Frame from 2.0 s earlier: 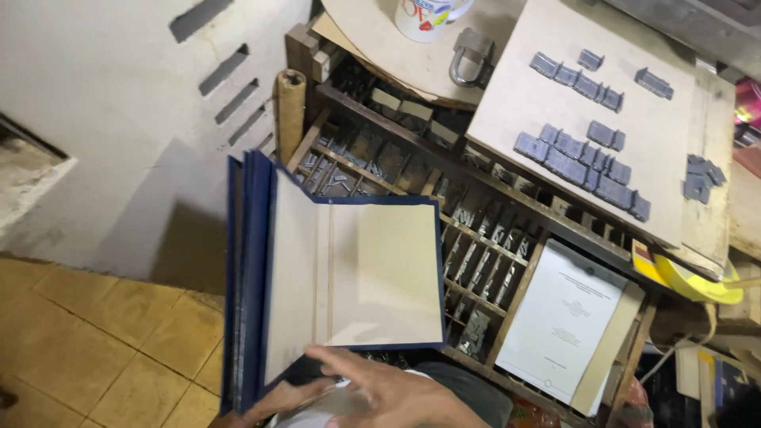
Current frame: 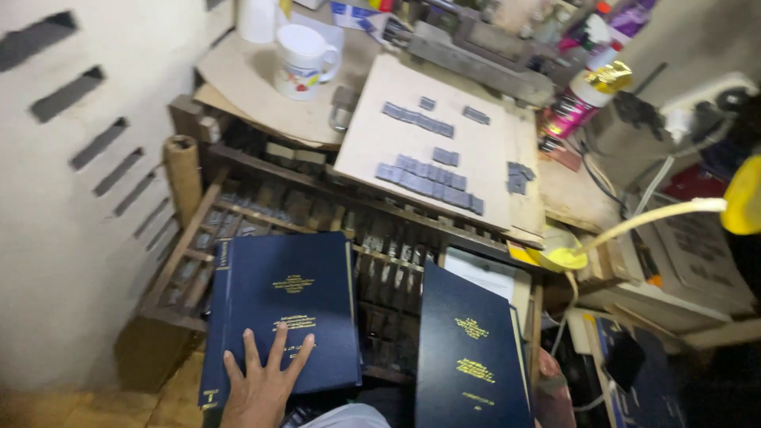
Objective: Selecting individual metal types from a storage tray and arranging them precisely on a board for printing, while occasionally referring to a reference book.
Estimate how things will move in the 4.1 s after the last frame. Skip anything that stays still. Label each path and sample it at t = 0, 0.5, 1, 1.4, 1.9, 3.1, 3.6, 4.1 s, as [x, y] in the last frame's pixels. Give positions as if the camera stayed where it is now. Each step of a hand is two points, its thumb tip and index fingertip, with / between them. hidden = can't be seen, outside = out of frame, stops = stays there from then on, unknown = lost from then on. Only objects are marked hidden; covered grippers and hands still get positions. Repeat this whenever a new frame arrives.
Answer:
stack of navy book covers: [285, 315] [289, 317] [302, 324] [285, 303] [292, 213] [275, 160] stops
navy book cover with gold lettering: hidden hidden [462, 343] [462, 343] [462, 343] [440, 342] [329, 332] [310, 372]
left hand: [279, 384]/[310, 340] [247, 362]/[231, 360] [271, 350]/[253, 371] [237, 348]/[236, 356] [254, 247]/[267, 239] [331, 318]/[332, 284] [230, 294]/[201, 308] [244, 295]/[263, 298]

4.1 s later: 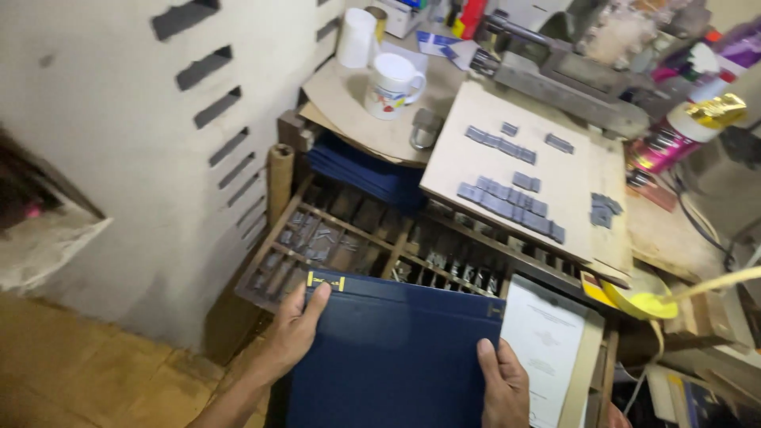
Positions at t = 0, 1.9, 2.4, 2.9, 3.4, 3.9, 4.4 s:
navy book cover with gold lettering: [392, 357] hidden hidden hidden [378, 263] stops
pile of loose metal spacers: [604, 209] [604, 209] [604, 209] [602, 219] [602, 246] [541, 311] hidden

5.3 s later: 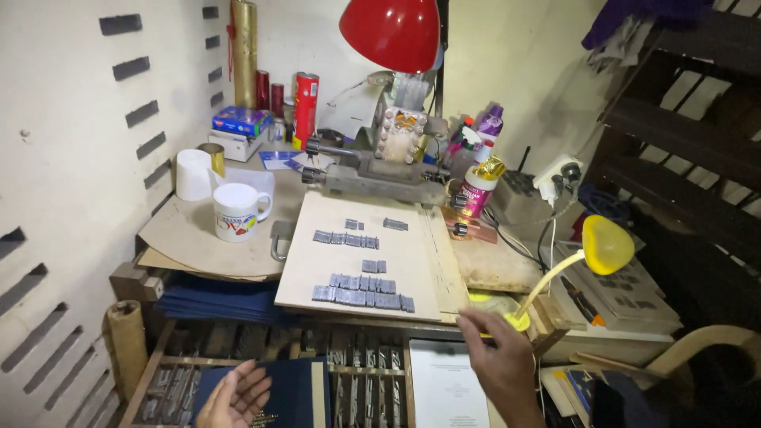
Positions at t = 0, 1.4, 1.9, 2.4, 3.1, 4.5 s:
long row of metal type: [346, 240] [346, 240] [346, 240] [345, 239] [347, 239] [367, 243]
left hand: [230, 368]/[252, 367] [342, 211]/[339, 240] [324, 216]/[330, 211] [325, 244]/[333, 236] [341, 243]/[345, 237] [357, 248]/[360, 237]
right hand: [460, 326]/[457, 315] [374, 226]/[361, 210] [384, 224]/[371, 211] [358, 248]/[354, 235] [353, 244]/[350, 236] [376, 250]/[371, 242]

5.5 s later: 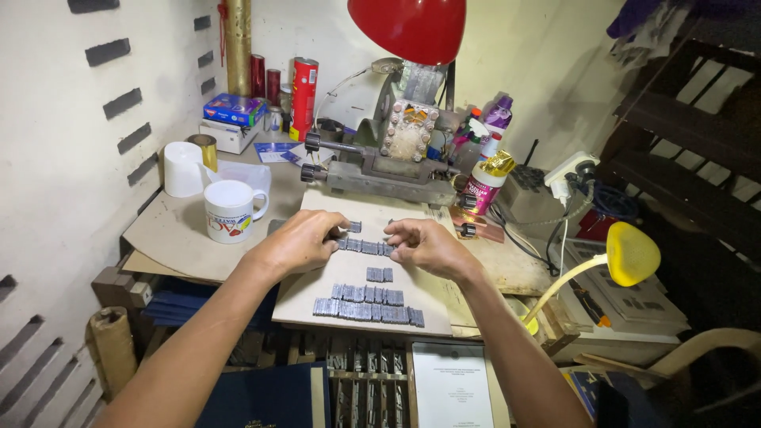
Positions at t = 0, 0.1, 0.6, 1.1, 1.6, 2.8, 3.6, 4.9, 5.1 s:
left hand: [333, 242]/[347, 228] [333, 242]/[347, 224] [338, 281]/[355, 275] [337, 285]/[358, 279] [276, 280]/[309, 259] [267, 318]/[285, 299] [269, 308]/[288, 294] [277, 302]/[279, 282] [280, 271]/[287, 252]
right hand: [394, 258]/[382, 233] [394, 261]/[384, 231] [405, 280]/[392, 253] [393, 278]/[369, 254] [467, 285]/[455, 269] [484, 371]/[474, 355] [472, 374]/[462, 360] [474, 355]/[466, 338] [458, 311]/[454, 292]

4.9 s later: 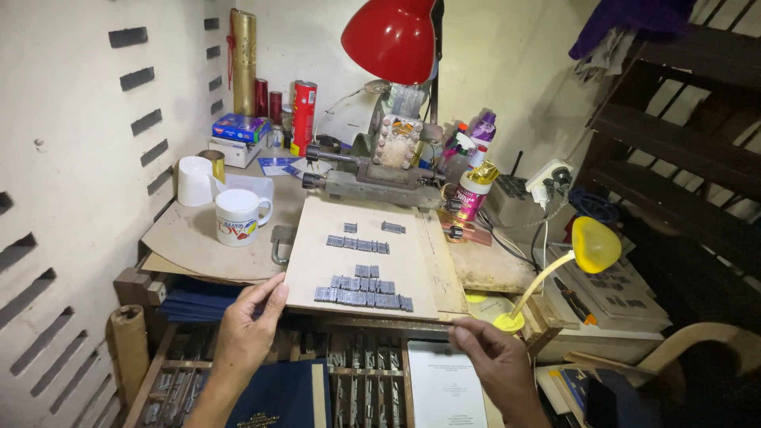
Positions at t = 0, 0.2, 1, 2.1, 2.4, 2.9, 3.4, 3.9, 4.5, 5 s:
short row of metal type: [394, 227] [394, 227] [391, 228] [392, 229] [391, 229] [391, 229] [391, 229] [394, 228] [374, 228] [369, 229]
left hand: [284, 287]/[285, 273] [286, 263]/[291, 248] [303, 239]/[321, 230] [304, 240]/[324, 231] [304, 239]/[322, 231] [303, 245]/[322, 237] [301, 247]/[318, 242] [324, 228]/[336, 233] [333, 225]/[343, 233] [334, 226]/[345, 230]
right hand: [458, 335]/[451, 322] [443, 297]/[439, 281] [396, 228]/[400, 233] [406, 238]/[402, 221] [413, 237]/[408, 224] [465, 317]/[461, 292] [476, 367]/[472, 363] [402, 240]/[400, 223] [376, 233]/[372, 226] [367, 232]/[360, 225]

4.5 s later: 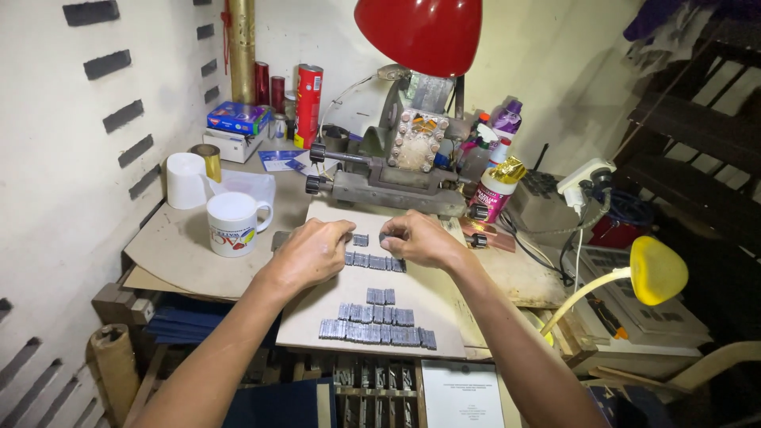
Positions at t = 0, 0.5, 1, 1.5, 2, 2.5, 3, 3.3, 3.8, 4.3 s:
left hand: [337, 239]/[350, 246] [339, 239]/[351, 242] [337, 247]/[349, 255] [354, 256]/[359, 263] [358, 244]/[368, 235] [372, 249]/[378, 227] [374, 242]/[382, 229] [379, 243]/[383, 227] [372, 243]/[376, 228] [366, 246]/[374, 231]
right hand: [388, 244]/[383, 235] [377, 244]/[369, 235] [485, 309]/[471, 296] outside outside [421, 247]/[412, 236] [396, 249]/[386, 225] [393, 250]/[385, 220] [414, 234]/[397, 218] [402, 246]/[391, 218]

